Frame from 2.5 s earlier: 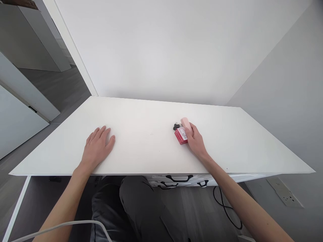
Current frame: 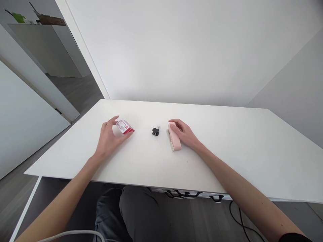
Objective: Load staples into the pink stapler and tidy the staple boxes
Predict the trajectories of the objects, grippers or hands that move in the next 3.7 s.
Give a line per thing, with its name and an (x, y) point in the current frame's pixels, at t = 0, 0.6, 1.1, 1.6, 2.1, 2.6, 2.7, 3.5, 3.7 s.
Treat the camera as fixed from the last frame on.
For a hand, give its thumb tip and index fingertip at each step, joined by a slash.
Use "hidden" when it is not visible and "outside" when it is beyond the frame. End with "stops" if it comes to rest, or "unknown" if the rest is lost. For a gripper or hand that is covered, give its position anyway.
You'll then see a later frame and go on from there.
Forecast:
red and white staple box: (123, 126) (107, 132) (100, 139) stops
red and white staple box: (125, 128) (110, 135) stops
red and white staple box: (127, 130) (120, 130) stops
black binder clips: (156, 131) (156, 131) (156, 131) (156, 131) (149, 126) (127, 125) stops
left hand: (132, 133)/(119, 117) (118, 137)/(101, 123) (110, 143)/(96, 128) (137, 141)/(138, 130) (151, 129)/(155, 125) (130, 126)/(130, 123) (128, 126)/(128, 123) (166, 137)/(165, 132) (167, 135)/(165, 136)
right hand: (171, 124)/(168, 123) (171, 125)/(168, 124) (171, 125)/(168, 124) (170, 126)/(166, 125) (170, 125)/(167, 125) (167, 133)/(164, 124) stops

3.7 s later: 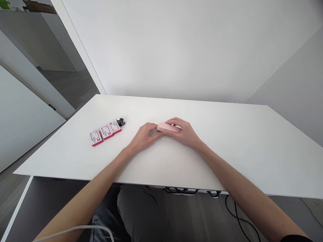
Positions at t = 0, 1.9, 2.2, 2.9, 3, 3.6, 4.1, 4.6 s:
right hand: (164, 131)/(164, 126) (170, 124)/(164, 123) (170, 124)/(164, 123) (167, 127)/(163, 125) (166, 129)/(162, 126) (167, 127)/(162, 125) (170, 124)/(164, 121) (170, 126)/(163, 122)

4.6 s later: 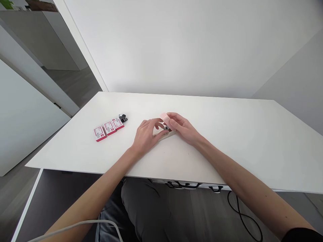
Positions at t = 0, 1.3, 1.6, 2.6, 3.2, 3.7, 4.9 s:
pink stapler: (167, 126) (139, 114) (135, 115) stops
red and white staple box: (118, 123) (118, 123) (118, 123) (121, 131) (147, 146) (151, 141) (169, 150)
strip of metal staples: hidden (134, 139) (131, 136) (158, 131) (164, 141) (166, 140) (163, 139)
left hand: (167, 131)/(163, 124) (134, 134)/(129, 132) (129, 132)/(126, 132) (128, 137)/(118, 120) (147, 151)/(145, 143) (153, 145)/(148, 138) (159, 144)/(160, 136)
right hand: (171, 120)/(164, 117) (140, 120)/(139, 108) (134, 129)/(134, 122) (158, 131)/(159, 133) (165, 141)/(164, 142) (166, 141)/(166, 143) (165, 140)/(163, 140)

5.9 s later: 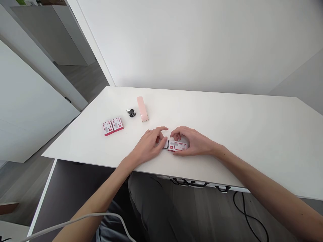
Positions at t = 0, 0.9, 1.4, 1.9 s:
red and white staple box: (178, 146) (174, 144) (174, 143) (159, 137)
left hand: (167, 139)/(169, 132) (174, 153)/(170, 140) (173, 150)/(168, 143) (158, 143)/(152, 136)
right hand: (175, 154)/(172, 140) (174, 143)/(174, 135) (177, 129)/(179, 135) (179, 126)/(182, 133)

